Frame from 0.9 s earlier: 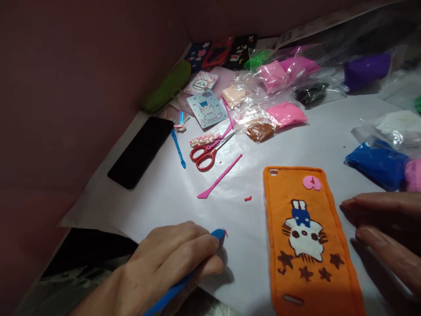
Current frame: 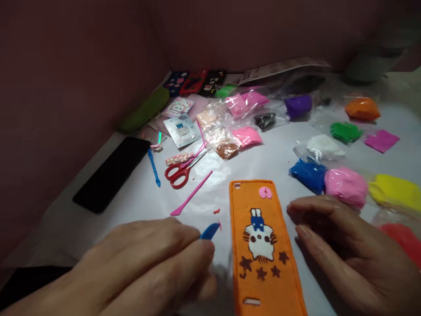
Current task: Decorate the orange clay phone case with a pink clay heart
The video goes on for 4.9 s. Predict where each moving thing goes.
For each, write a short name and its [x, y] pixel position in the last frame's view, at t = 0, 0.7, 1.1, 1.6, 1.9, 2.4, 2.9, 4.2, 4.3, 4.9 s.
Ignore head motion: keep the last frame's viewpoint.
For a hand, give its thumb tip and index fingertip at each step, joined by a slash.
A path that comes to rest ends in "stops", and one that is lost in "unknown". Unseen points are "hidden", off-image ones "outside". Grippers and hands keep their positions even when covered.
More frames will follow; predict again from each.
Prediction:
blue sculpting tool: [196, 244] [270, 160] [269, 161] [277, 158] [274, 151] [280, 180] [288, 183] [245, 131] [244, 131] [249, 163]
right hand: [297, 229]/[292, 212] [335, 255]/[311, 258] [298, 202]/[282, 210] [294, 202]/[279, 208] [296, 191]/[279, 196] [298, 201]/[287, 218] [294, 204]/[291, 225] [288, 207]/[270, 193] [287, 208]/[269, 193] [286, 208]/[272, 198]

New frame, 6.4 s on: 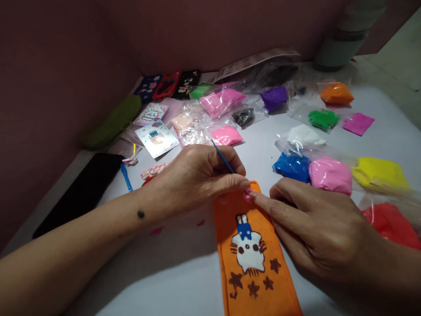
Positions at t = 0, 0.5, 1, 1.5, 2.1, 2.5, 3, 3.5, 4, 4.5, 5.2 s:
blue sculpting tool: [228, 165] [231, 166] [229, 164] [230, 163] [228, 162] [229, 163] [231, 165] [229, 163] [227, 160] [211, 169] [191, 180]
right hand: [273, 211]/[255, 205] [272, 211]/[256, 207] [270, 211]/[256, 205] [268, 212]/[258, 208] [269, 213]/[252, 202] [269, 211]/[254, 203] [270, 211]/[254, 204] [268, 212]/[252, 204] [271, 211]/[255, 207] [276, 200]/[262, 197] [260, 209]/[250, 190]

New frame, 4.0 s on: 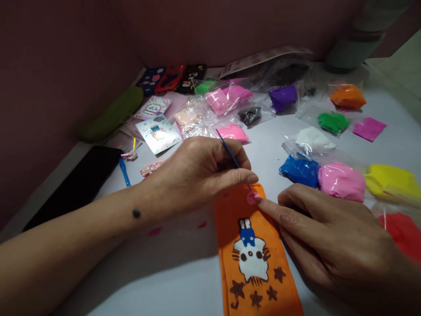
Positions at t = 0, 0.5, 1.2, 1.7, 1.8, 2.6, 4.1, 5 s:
blue sculpting tool: [234, 161] [216, 169] [194, 179] [182, 166] [180, 165] [209, 201] [206, 207] [200, 191]
orange clay phone case: [255, 260] [255, 260] [255, 260] [260, 275] [261, 274] [258, 275] [257, 277] [261, 270]
tiny red clay sliver: [253, 197] [253, 197] [253, 197] [252, 221] [253, 220] hidden hidden [257, 214]
right hand: [278, 217]/[260, 211] [285, 206]/[269, 201] [269, 216]/[255, 193] [263, 220]/[262, 214] [265, 221]/[267, 219] [266, 219]/[273, 222] [265, 217]/[273, 220] [265, 213]/[264, 211]

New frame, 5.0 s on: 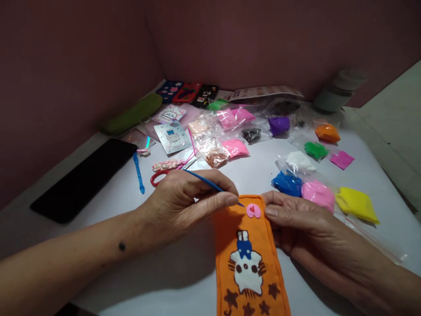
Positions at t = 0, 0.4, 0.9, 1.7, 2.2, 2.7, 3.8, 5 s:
blue sculpting tool: [213, 185] [219, 200] [218, 225] [190, 177] [182, 166] [211, 206] [212, 220] [213, 240]
left hand: [235, 196]/[236, 205] [238, 209]/[244, 212] [239, 217]/[248, 217] [202, 171]/[221, 145] [209, 170]/[229, 182] [229, 212]/[236, 221] [227, 217]/[237, 227] [224, 238]/[240, 231]
right hand: [259, 209]/[258, 209] [260, 212]/[257, 211] [261, 207]/[263, 212] [260, 211]/[259, 209] [262, 202]/[259, 201] [263, 204]/[261, 207] [262, 207]/[266, 209] [262, 207]/[268, 212]

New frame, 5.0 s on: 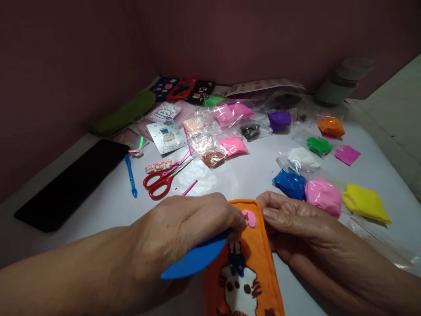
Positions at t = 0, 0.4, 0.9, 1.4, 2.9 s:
blue sculpting tool: [207, 252] [208, 254] [207, 252] [209, 253] [210, 222]
left hand: [220, 249]/[239, 240] [224, 249]/[241, 240] [220, 246]/[238, 243] [219, 244]/[236, 244] [225, 224]/[234, 234]

